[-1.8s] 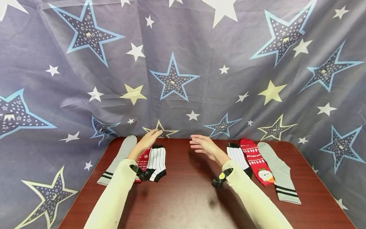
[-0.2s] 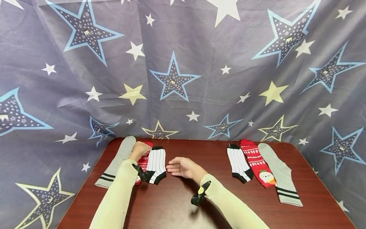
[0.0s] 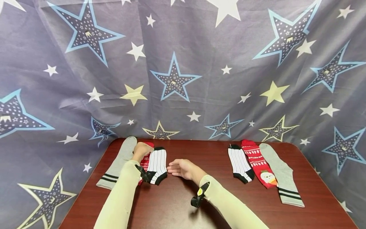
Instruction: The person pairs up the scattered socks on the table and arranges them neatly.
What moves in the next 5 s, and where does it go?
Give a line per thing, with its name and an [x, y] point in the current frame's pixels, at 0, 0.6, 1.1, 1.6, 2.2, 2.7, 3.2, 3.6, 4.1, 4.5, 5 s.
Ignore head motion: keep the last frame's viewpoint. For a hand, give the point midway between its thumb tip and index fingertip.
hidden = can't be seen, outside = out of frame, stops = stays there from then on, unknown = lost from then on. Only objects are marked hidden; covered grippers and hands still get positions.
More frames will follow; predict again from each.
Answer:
white striped ankle sock with black heel and toe: [158, 164] [158, 164] [158, 164] [158, 163] [159, 164] [162, 164] [165, 164] [169, 162] [175, 159] [182, 154] [190, 152]
left hand: [148, 150] [148, 150] [150, 148] [150, 147] [152, 147] [152, 150] [156, 151] [156, 149] [160, 151] [164, 147] [169, 149]
right hand: [166, 164] [164, 165] [162, 167] [161, 170] [163, 168] [165, 167] [169, 166] [174, 162] [181, 156] [189, 148] [200, 147]

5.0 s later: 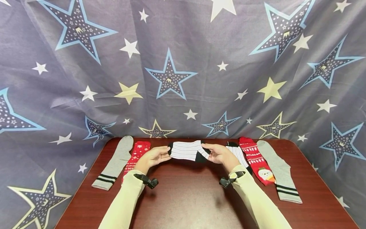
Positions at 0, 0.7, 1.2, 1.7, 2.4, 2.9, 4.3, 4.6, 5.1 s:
white striped ankle sock with black heel and toe: [187, 151] [192, 154] [193, 155] stops
left hand: [166, 148] [171, 150] [172, 152] stops
right hand: [197, 145] [202, 147] [202, 149] [203, 151] stops

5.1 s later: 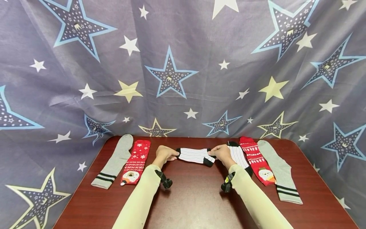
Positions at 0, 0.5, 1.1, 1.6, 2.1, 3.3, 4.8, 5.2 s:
left hand: [174, 153] [173, 153] [173, 152] [173, 152] [173, 152] [195, 138] [222, 145] [222, 145]
right hand: [205, 152] [205, 153] [205, 153] [205, 153] [204, 153] [224, 149] [230, 170] [231, 171]

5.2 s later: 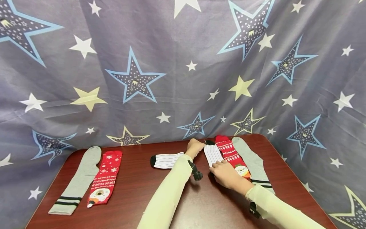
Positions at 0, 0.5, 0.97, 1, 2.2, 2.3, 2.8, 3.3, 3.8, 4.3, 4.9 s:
white striped ankle sock with black heel and toe: [214, 156] [212, 157] [205, 153] [204, 152] [192, 146] [191, 146] [185, 150] [182, 150] [176, 149] [173, 151] [172, 155]
left hand: [198, 147] [197, 144] [191, 143] [191, 143] [172, 135] [171, 135] [163, 144] [160, 145] [154, 144] [151, 145] [150, 150]
right hand: [209, 172] [209, 171] [210, 162] [210, 161] [204, 137] [203, 137] [197, 138] [194, 138] [190, 139] [187, 141] [184, 145]

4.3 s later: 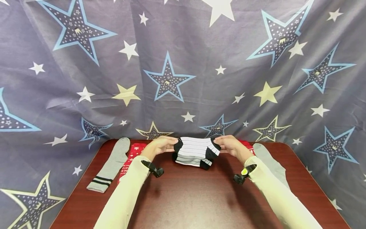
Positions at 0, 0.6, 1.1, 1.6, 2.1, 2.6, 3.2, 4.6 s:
white striped ankle sock with black heel and toe: [196, 148] [194, 151] [193, 154] [192, 156] stops
left hand: [174, 141] [173, 146] [172, 148] [172, 149] [172, 150] [172, 150] stops
right hand: [208, 141] [205, 145] [204, 148] [203, 150] [203, 152] [202, 152] [204, 154] [205, 157]

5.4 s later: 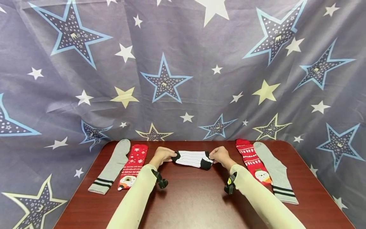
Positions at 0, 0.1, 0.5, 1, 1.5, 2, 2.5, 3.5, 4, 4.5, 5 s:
left hand: [172, 153] [172, 153] [172, 153] [173, 150] [187, 140] [214, 144] [226, 154] [235, 158] stops
right hand: [205, 157] [205, 156] [207, 155] [212, 150] [229, 141] [246, 140] [254, 148] [253, 155] [250, 157] [249, 156] [247, 155]

